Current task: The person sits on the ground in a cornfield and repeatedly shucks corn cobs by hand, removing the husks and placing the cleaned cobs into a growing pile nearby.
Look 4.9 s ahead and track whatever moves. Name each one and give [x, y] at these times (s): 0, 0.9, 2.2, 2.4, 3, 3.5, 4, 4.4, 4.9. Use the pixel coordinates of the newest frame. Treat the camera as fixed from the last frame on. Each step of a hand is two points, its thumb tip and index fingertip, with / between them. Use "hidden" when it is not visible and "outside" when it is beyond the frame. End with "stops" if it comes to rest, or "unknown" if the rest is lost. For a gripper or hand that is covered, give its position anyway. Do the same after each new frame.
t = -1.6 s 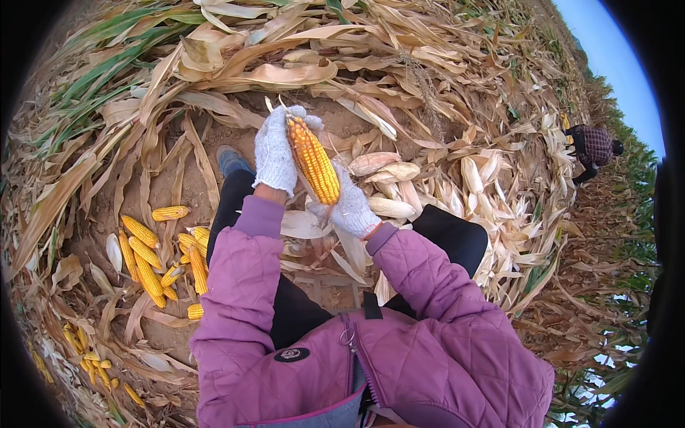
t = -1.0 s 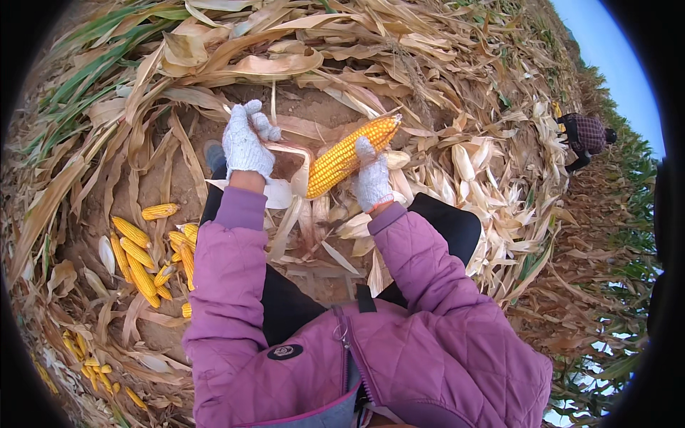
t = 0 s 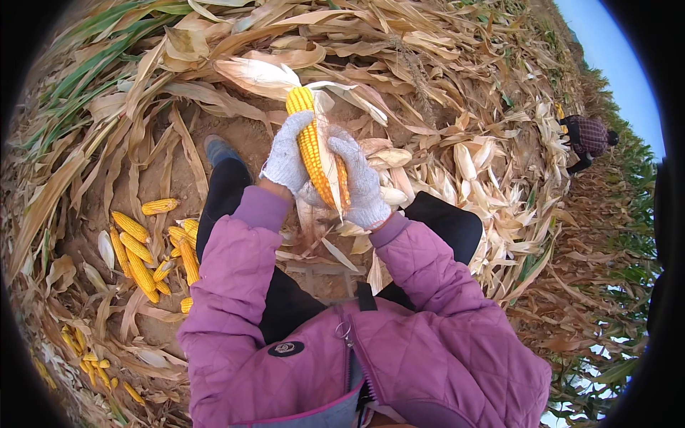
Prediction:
yellow corn cob (first ear): [316, 150] [318, 154] [333, 174] [340, 173] [319, 143] [340, 165] [337, 155] [307, 143] [330, 134]
bunch of pale husks with brown silk: [280, 81] [316, 55] [329, 87] [398, 52] [423, 74] [329, 38] [429, 51] [485, 108] hidden
left hand: [306, 113]/[321, 110] [323, 152]/[329, 118] [370, 166]/[340, 129] [370, 163]/[350, 133] [345, 137]/[324, 108] [363, 171]/[345, 115] [351, 141]/[339, 120] [283, 101]/[312, 109] [351, 116]/[321, 96]
right hand: [308, 195]/[331, 143] [395, 135]/[385, 122] [340, 118]/[340, 91] [378, 82]/[369, 87] [413, 90]/[391, 86] [350, 86]/[340, 84] [394, 66]/[390, 67] [472, 124]/[467, 129] [483, 181]/[485, 173]

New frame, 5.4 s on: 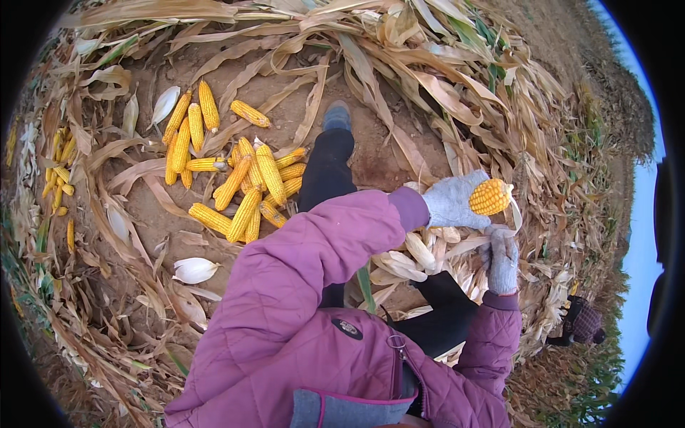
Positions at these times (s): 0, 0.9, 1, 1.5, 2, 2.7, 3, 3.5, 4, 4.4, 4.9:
yellow corn cob (first ear): [484, 200] [259, 91] [212, 131] hidden hidden hidden hidden hidden hidden hidden hidden
yellow corn cob (second ear): hidden [405, 266] [405, 266] [405, 266] [405, 266] [406, 266] [401, 265] [388, 270] [515, 216] [503, 227] [500, 220]
left hand: [484, 225]/[484, 188] [295, 93]/[291, 55] [267, 93]/[258, 60] [441, 170]/[453, 152] [419, 204]/[426, 191] [419, 214]/[429, 202] [414, 216]/[427, 204] [419, 213]/[419, 201] [476, 208]/[469, 190] [463, 218]/[459, 194] [479, 197]/[474, 194]
right hand: [494, 234]/[488, 230] [482, 333]/[479, 335] [469, 352]/[468, 354] [470, 265]/[473, 263] [404, 257]/[400, 251] [386, 266]/[387, 258] [381, 263]/[382, 259] [366, 270]/[370, 263] [477, 202]/[475, 188] [481, 198]/[487, 192] [471, 196]/[472, 194]

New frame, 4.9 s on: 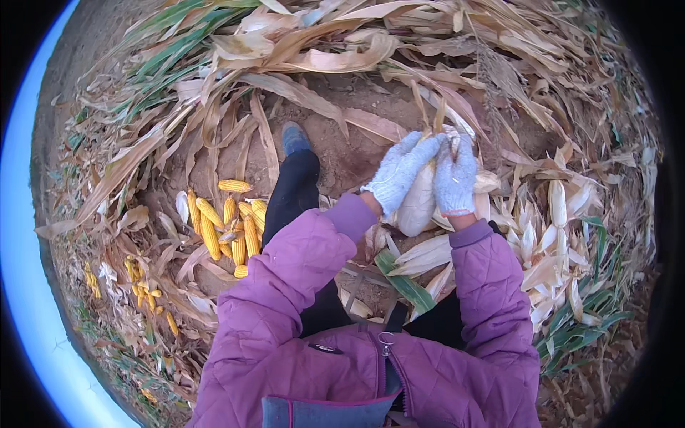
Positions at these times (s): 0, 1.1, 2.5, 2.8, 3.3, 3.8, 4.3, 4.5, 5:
yellow corn cob (second ear): [421, 187] [373, 155] [404, 145] [408, 142] [409, 143] [428, 153] [436, 171] [444, 173] [492, 170]
left hand: [432, 145]/[437, 139] [405, 111]/[408, 93] [382, 109]/[389, 108] [386, 106]/[391, 111] [386, 114]/[389, 109] [405, 123]/[409, 124] [421, 145]/[427, 144] [428, 143]/[435, 139] [395, 140]/[401, 141]
right hand: [436, 144]/[440, 139] [429, 175]/[423, 166] [398, 178]/[412, 148] [402, 172]/[412, 147] [407, 168]/[416, 142] [411, 163]/[422, 135] [439, 137]/[439, 136] [468, 129]/[453, 135] [528, 133]/[516, 130]

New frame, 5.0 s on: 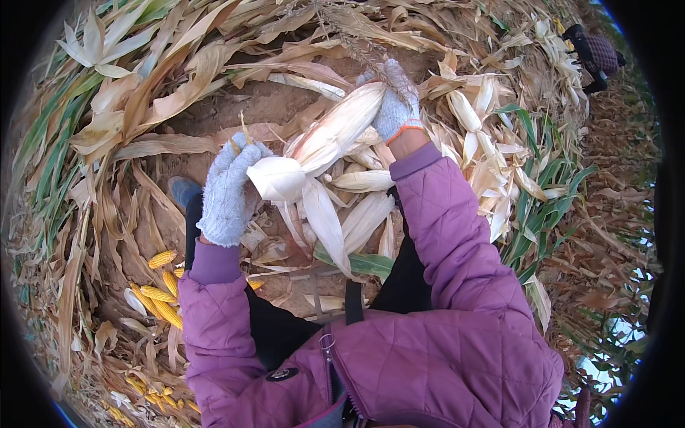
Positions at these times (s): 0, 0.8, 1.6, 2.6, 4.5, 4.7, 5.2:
yellow corn cob (second ear): [335, 131] [290, 151] [315, 200] [317, 169] [300, 178] [270, 159] [267, 161]
bunch of broad white husks: hidden hidden [341, 119] [307, 67] [298, 68] [240, 67] [238, 81]
left hand: [247, 148]/[254, 145] [272, 144]/[309, 152] [315, 212]/[315, 169] [324, 197]/[297, 153] [304, 185]/[311, 157] [277, 164]/[279, 136] [264, 151]/[272, 141]
right hand: [393, 63]/[378, 66] [325, 102]/[307, 118] [420, 54]/[410, 57] [336, 85]/[344, 66] [363, 64]/[341, 54] [314, 104]/[305, 109] [293, 172]/[288, 162]

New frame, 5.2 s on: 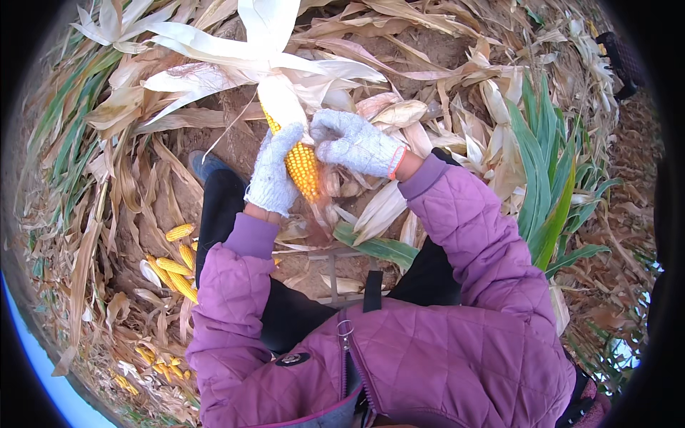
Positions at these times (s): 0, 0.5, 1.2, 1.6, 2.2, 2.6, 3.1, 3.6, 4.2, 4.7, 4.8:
yellow corn cob (second ear): [291, 139] [285, 133] [304, 153] [306, 157] [309, 165] [310, 167] [342, 185] [352, 177] [364, 173] [341, 223] [269, 224]
bunch of broad white husks: [262, 56] [251, 55] [280, 86] [279, 139] [302, 63] [324, 70] [346, 60] [376, 50] [388, 48] [418, 53] [475, 55]
left hand: [289, 129]/[297, 118] [300, 136]/[293, 111] [326, 154]/[307, 121] [291, 163]/[284, 142] [332, 143]/[317, 121] [344, 148]/[315, 121] [367, 183]/[347, 147] [382, 175]/[374, 143] [388, 164]/[383, 153] [369, 226]/[366, 189] [291, 212]/[297, 182]
right hand: [318, 152]/[314, 141] [313, 154]/[310, 133] [331, 149]/[312, 140] [332, 169]/[317, 154] [356, 93]/[351, 79] [327, 137]/[317, 109] [348, 91]/[335, 89] [383, 61]/[363, 62] [373, 71]/[374, 61] [408, 65]/[427, 45] [467, 79]/[476, 72]

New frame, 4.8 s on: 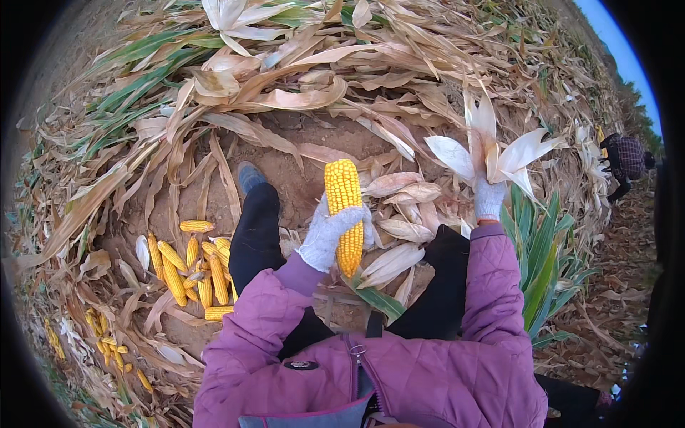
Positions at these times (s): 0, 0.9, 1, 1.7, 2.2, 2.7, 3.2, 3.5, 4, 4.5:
yellow corn cob (second ear): [346, 214] [142, 253] [151, 258] hidden hidden hidden hidden hidden hidden hidden
cream unhusked corn ear: [407, 230] [407, 230] [407, 230] [407, 230] [406, 227] [410, 222] [410, 222] [398, 234] [384, 259] [384, 259]
pinkish unhusked corn ear: [429, 217] [429, 217] [429, 217] [429, 217] [429, 217] [429, 215] [424, 213] [418, 215] [412, 212] [425, 210]
left hand: [361, 213]/[363, 200] [164, 208]/[171, 200] [181, 187]/[188, 178] [295, 142]/[308, 134] [330, 153]/[336, 148] [343, 158]/[347, 154] [355, 166]/[357, 163] [362, 168]/[362, 167] [373, 173]/[372, 172] [379, 174]/[374, 174]
right hand: [481, 169]/[489, 165] [543, 230]/[544, 225] [491, 202]/[494, 191] [311, 325]/[326, 334] [402, 236]/[401, 228] [424, 220]/[440, 217] [406, 225]/[425, 222] [413, 211]/[413, 216] [403, 217]/[407, 224] [439, 228]/[446, 230]

